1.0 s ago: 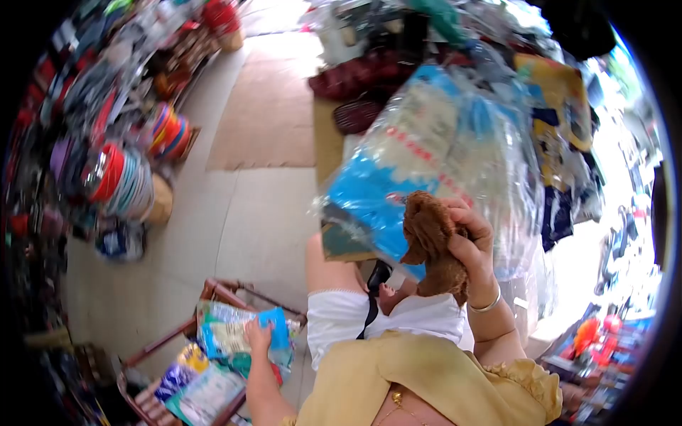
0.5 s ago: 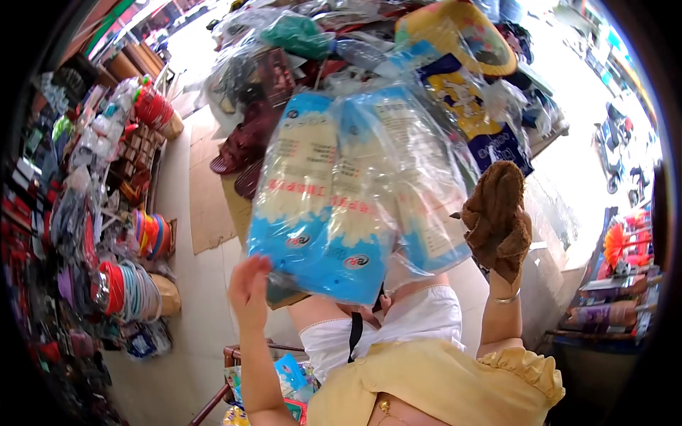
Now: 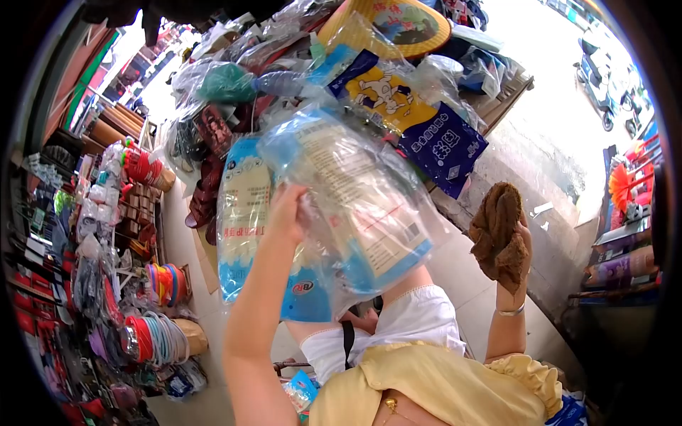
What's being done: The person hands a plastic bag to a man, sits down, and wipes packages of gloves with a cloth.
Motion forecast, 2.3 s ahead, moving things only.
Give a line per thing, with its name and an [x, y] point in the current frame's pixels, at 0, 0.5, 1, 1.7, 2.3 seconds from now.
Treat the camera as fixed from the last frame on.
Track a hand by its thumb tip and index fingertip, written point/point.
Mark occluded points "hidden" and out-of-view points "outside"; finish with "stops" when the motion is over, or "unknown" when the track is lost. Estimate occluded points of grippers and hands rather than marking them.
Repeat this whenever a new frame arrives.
brown cloth: [498, 236] [417, 200] [375, 189] stops
clear plastic bag of glove packages: [352, 202] [244, 300] [230, 313] [283, 230] [267, 231]
left hand: [300, 187]/[299, 179] [156, 283]/[178, 260] [144, 304]/[149, 273] [201, 257]/[185, 246] [196, 289]/[193, 284]
right hand: [518, 221]/[505, 195] [421, 193]/[413, 172] [326, 355]/[292, 298] [357, 254]/[354, 238] [344, 211]/[348, 182]

